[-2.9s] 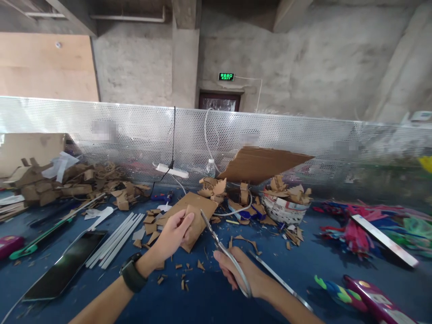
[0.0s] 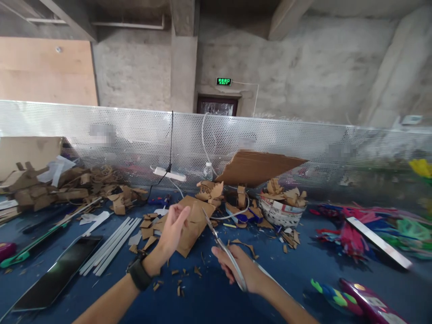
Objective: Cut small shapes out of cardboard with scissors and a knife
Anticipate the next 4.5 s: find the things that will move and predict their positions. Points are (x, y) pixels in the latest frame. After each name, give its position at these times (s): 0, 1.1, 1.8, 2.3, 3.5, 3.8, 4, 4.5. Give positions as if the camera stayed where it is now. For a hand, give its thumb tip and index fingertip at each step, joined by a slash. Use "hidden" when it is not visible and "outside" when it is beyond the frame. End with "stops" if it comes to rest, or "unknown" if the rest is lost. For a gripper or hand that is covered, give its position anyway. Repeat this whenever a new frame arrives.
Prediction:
silver metal scissors: (226, 252) (229, 256) (227, 256) (226, 256) (228, 260) stops
right hand: (210, 246)/(225, 265) (222, 252)/(224, 276) (220, 252)/(224, 278) (219, 252)/(222, 278) (217, 260)/(222, 279) (216, 257)/(222, 280) stops

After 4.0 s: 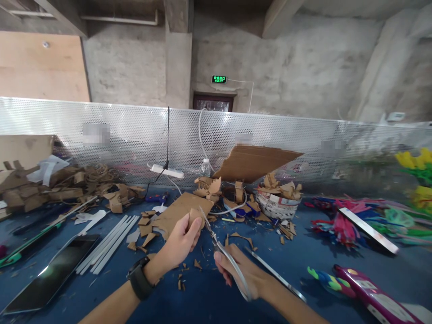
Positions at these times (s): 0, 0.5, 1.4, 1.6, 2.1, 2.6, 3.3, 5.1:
small rounded cardboard piece: (196, 218) (196, 219) (197, 219) (197, 219) (196, 220) (197, 220) (198, 222) (205, 240)
left hand: (203, 216)/(195, 229) (204, 217)/(195, 229) (204, 217)/(195, 230) (203, 217)/(195, 229) (203, 220)/(194, 231) (202, 220)/(194, 231) (205, 224)/(196, 234) (214, 243)/(207, 256)

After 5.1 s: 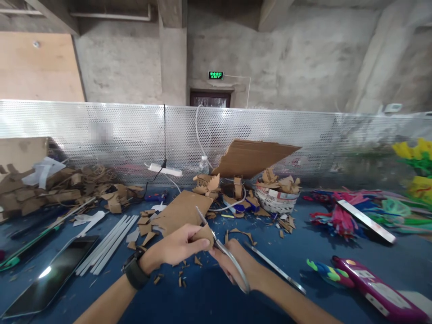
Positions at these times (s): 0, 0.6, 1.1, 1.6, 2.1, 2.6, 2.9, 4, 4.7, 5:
silver metal scissors: (223, 249) (226, 241) (216, 251) (218, 262) stops
small rounded cardboard piece: (204, 237) (199, 226) (198, 224) (203, 230) (201, 227) (201, 232) (203, 235) (206, 242) stops
slim silver utility knife: (277, 268) (277, 268) (277, 268) (277, 268) (258, 250) (214, 227) (212, 229) (214, 237) stops
left hand: (212, 240)/(207, 252) (205, 224)/(195, 240) (205, 224)/(194, 233) (206, 227)/(192, 239) (205, 221)/(202, 231) (203, 224)/(203, 236) (207, 231)/(205, 244) (209, 237)/(210, 256) stops
right hand: (205, 246)/(226, 274) (211, 240)/(226, 263) (220, 255)/(229, 261) (242, 232)/(250, 239) (242, 236)/(246, 243) (216, 230)/(209, 238) (214, 231)/(207, 243) (217, 234)/(206, 252) (217, 236)/(204, 238) (219, 236)/(205, 239)

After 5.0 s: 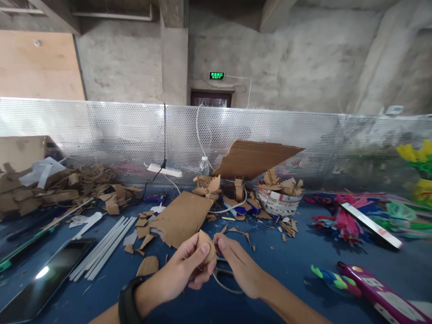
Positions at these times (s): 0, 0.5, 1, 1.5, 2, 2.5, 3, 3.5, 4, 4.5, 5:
right hand: (220, 240)/(205, 242) (220, 241)/(206, 242) (222, 243)/(207, 242) (222, 238)/(208, 251) (221, 240)/(208, 253) (219, 242)/(207, 242) (219, 240)/(205, 242) (220, 242)/(208, 242) stops

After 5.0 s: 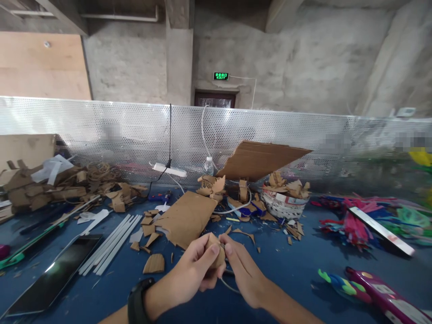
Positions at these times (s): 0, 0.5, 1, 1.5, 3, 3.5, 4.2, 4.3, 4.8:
small rounded cardboard piece: (217, 252) (217, 253) (217, 254) (219, 256) (219, 256) (220, 260) (220, 261) (220, 263) (222, 265)
left hand: (221, 239)/(217, 260) (221, 241)/(218, 263) (223, 242)/(217, 264) (225, 246)/(219, 267) (225, 246)/(221, 266) (228, 249)/(220, 271) (228, 252)/(220, 272) (229, 254)/(222, 275) (230, 254)/(223, 277)
right hand: (227, 245)/(213, 242) (227, 249)/(215, 242) (227, 249)/(215, 242) (228, 251)/(216, 242) (226, 245)/(212, 241) (226, 246)/(217, 256) (228, 245)/(216, 252) (228, 247)/(214, 252) (227, 248)/(213, 244)

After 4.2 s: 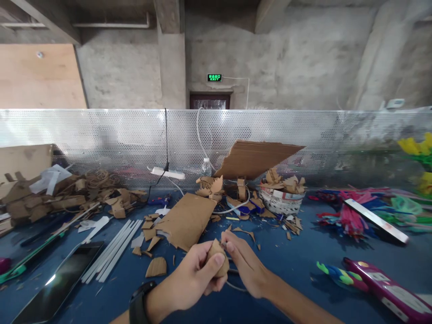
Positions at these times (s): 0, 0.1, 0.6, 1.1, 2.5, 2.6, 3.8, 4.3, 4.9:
left hand: (226, 250)/(220, 270) (227, 251)/(222, 273) (228, 251)/(222, 275) (228, 252)/(223, 271) (227, 249)/(222, 267) (228, 251)/(223, 270) (229, 250)/(222, 268) (225, 239)/(223, 255) (226, 240)/(227, 259)
right hand: (227, 243)/(216, 251) (226, 245)/(215, 252) (227, 247)/(213, 244) (226, 245)/(213, 251) (226, 245)/(215, 237) (226, 247)/(215, 238) (226, 241)/(216, 248) (228, 238)/(221, 251) (228, 236)/(225, 256)

